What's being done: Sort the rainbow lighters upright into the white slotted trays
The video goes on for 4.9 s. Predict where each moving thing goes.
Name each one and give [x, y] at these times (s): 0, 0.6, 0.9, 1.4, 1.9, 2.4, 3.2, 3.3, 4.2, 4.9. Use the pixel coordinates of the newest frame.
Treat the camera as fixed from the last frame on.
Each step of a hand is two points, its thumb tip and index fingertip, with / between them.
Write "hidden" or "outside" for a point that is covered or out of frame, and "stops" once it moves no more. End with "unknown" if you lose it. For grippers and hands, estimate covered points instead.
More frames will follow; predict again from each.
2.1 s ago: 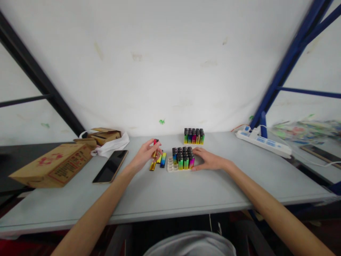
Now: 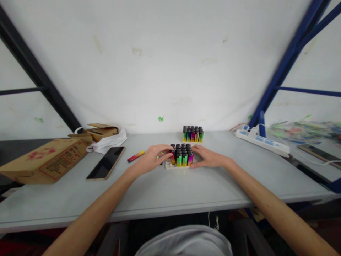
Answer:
silver and gold lighter: [150, 162] [150, 162] [150, 162] [150, 154] [151, 145] [154, 145] [156, 149] [156, 148] [173, 159] [173, 161]
left hand: [173, 154]/[175, 152] [164, 147]/[166, 145] [152, 148]/[151, 147] [154, 154]/[148, 157] [155, 136]/[158, 144] [157, 141]/[155, 149] [159, 145]/[156, 152] [159, 143]/[158, 150] [174, 158]/[176, 154] [163, 146]/[163, 146]

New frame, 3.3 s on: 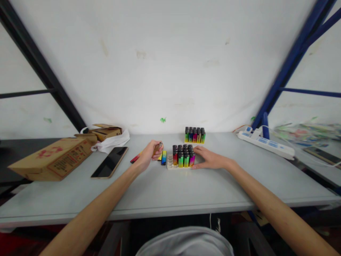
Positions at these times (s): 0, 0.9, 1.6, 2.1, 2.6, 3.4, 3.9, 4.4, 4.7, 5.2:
silver and gold lighter: [158, 148] [176, 159] stops
green and yellow lighter: [160, 157] [160, 157] [160, 157] [161, 153] [158, 147] [157, 146] [160, 144] [167, 149] [168, 151] [169, 152]
left hand: [161, 143]/[160, 151] [176, 158]/[178, 154] [165, 146]/[165, 146] [164, 154]/[163, 150] [164, 147]/[162, 144] [163, 145]/[159, 152] [165, 147]/[162, 146] [172, 150]/[172, 148] [172, 152]/[173, 148] [165, 158]/[173, 142]

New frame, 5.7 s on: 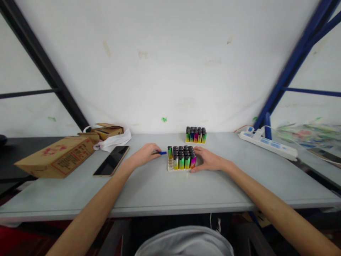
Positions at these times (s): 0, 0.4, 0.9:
blue and yellow lighter: [160, 153] [160, 146] [160, 147]
left hand: [162, 156]/[162, 154] [167, 148]/[163, 147] [164, 140]/[162, 152]

